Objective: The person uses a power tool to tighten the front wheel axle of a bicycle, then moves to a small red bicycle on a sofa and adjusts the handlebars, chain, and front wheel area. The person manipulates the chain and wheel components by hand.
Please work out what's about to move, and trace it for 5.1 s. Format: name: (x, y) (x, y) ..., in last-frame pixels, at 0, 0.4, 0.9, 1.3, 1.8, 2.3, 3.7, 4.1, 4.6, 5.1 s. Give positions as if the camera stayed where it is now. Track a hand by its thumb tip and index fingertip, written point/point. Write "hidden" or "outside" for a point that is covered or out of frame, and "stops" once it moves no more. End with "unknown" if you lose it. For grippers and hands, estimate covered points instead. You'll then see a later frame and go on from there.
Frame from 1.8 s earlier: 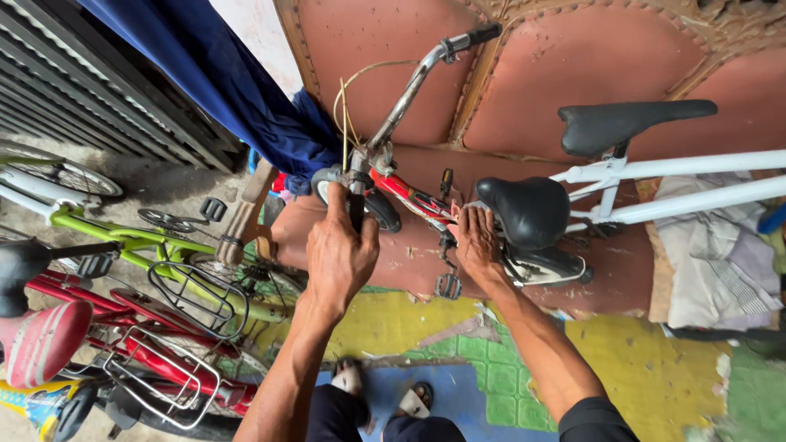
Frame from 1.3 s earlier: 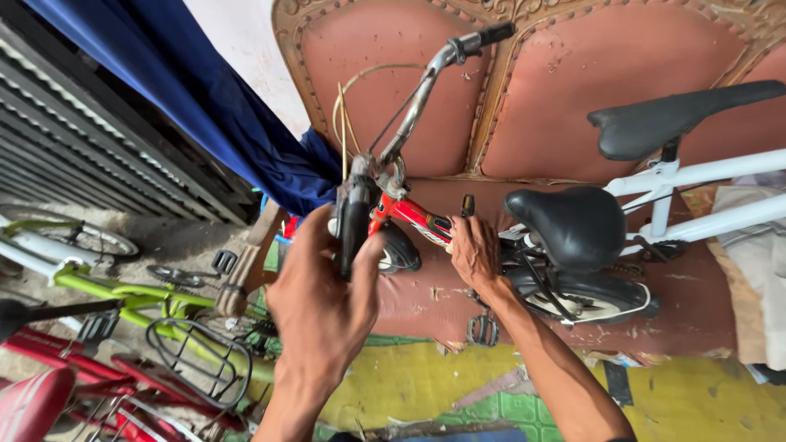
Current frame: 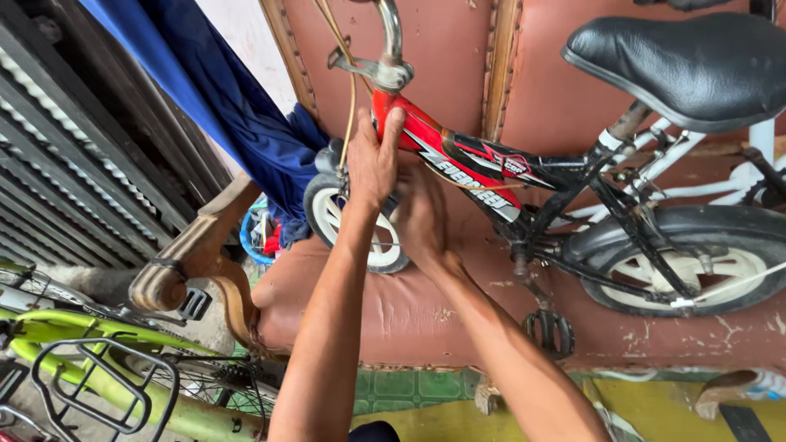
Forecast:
small red and black bicycle: (504, 172) (509, 175) (510, 172) (495, 169) (511, 171) (508, 171) (515, 170) (519, 171) (511, 176) (519, 170)
pink cleaning rag: hidden (416, 239) (456, 242) (470, 141) (581, 200) (632, 201) (466, 198) (490, 226) (438, 188) (483, 202)
left hand: (398, 110)/(383, 119) (400, 109)/(386, 122) (401, 109)/(385, 120) (402, 108)/(386, 124) (404, 106)/(388, 120) (401, 106)/(387, 115) (404, 108)/(388, 117) (408, 107)/(391, 120) (407, 107)/(391, 117) (383, 107)/(381, 99)
right hand: (403, 188)/(399, 169) (418, 222)/(427, 202) (460, 233)/(456, 224) (477, 163)/(493, 120) (615, 216)/(584, 192) (662, 198)/(642, 191) (477, 214)/(465, 190) (509, 244)/(492, 221) (439, 203)/(441, 150) (490, 208)/(475, 183)

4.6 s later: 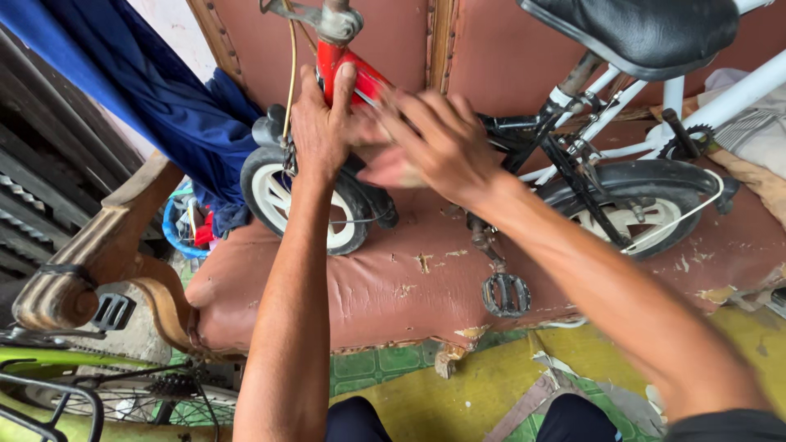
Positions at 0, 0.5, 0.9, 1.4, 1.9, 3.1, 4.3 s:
pink cleaning rag: (387, 157) (433, 170) (390, 123) (461, 146) (543, 51) (556, 186) hidden
left hand: (347, 66)/(328, 79) (318, 67)/(314, 59) (322, 69)/(322, 73) (326, 71)/(323, 80) (325, 68)/(322, 85) (558, 176)/(547, 175) (371, 135)/(404, 123)
right hand: (389, 173)/(388, 115) (440, 176)/(424, 150) (346, 112)/(378, 117) (435, 130)/(465, 124) (530, 6)/(518, 14) (506, 64)/(533, 10) (508, 69)/(554, 31)

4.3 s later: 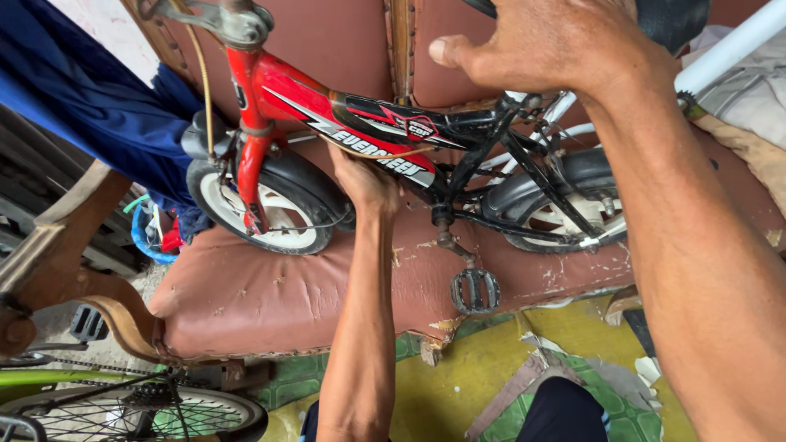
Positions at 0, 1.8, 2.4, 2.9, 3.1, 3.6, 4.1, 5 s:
pink cleaning rag: hidden (413, 228) (460, 176) (279, 219) (313, 232) (310, 261) (441, 150) (465, 19)
left hand: (324, 130)/(358, 115) (459, 243)/(464, 216) (467, 189)/(476, 170) (335, 195)/(336, 173) (365, 229)/(375, 209) (284, 245)/(275, 236) (394, 90)/(393, 86) (487, 146)/(471, 91)
right hand: (445, 55)/(495, 8) (437, 53)/(479, 23) (445, 56)/(494, 31) (456, 52)/(522, 60) (455, 47)/(507, 48) (461, 47)/(515, 38) (427, 74)/outside (563, 51)/(564, 51)

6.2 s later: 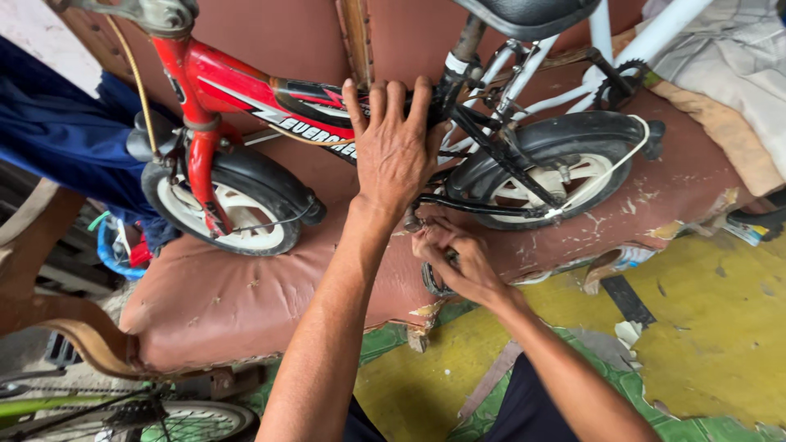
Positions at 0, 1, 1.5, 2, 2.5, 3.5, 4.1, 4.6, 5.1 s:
pink cleaning rag: (430, 233) (426, 242) (478, 246) (524, 250) (479, 222) (546, 217) (512, 188) (604, 176) (533, 124)
right hand: (435, 245)/(428, 247) (433, 237)/(424, 228) (453, 215)/(442, 203) (535, 240)/(528, 232) (487, 217)/(487, 211) (539, 206)/(549, 192) (516, 187)/(518, 172) (610, 171)/(610, 176) (545, 124)/(541, 115)

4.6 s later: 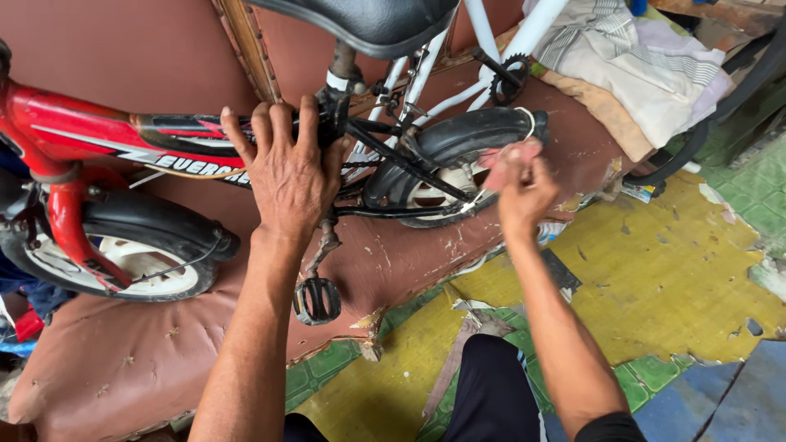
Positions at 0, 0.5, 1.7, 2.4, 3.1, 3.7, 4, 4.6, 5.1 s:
pink cleaning rag: (508, 165) (434, 125) (481, 226) (407, 216) (348, 222) (368, 251) (353, 233) (353, 233) (396, 232)
right hand: (512, 159)/(514, 164) (444, 124)/(440, 116) (481, 223)/(483, 212) (396, 226)/(394, 213) (343, 212)/(345, 206) (378, 238)/(369, 232) (356, 217)/(357, 215) (356, 232)/(349, 221) (352, 235)/(342, 229)

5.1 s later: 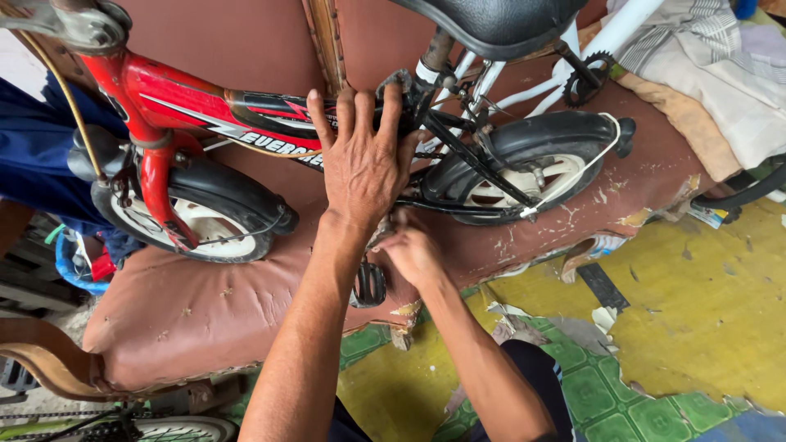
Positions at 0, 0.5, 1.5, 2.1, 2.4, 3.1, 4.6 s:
small red and black bicycle: (332, 128) (326, 133) (320, 133) (315, 135) (304, 135) (315, 112) (314, 116)
pink cleaning rag: (445, 226) (484, 230) (498, 231) (500, 229) (496, 226) (487, 218) (472, 225)
left hand: (419, 133)/(388, 81) (418, 134)/(388, 83) (413, 143)/(374, 106) (406, 133)/(372, 108) (402, 131)/(369, 100) (404, 115)/(372, 87) (407, 118)/(374, 87)
right hand: (401, 223)/(392, 215) (487, 220)/(485, 220) (510, 215)/(524, 202) (507, 211)/(521, 193) (528, 188)/(538, 171) (493, 216)/(482, 209) (487, 210)/(483, 216)

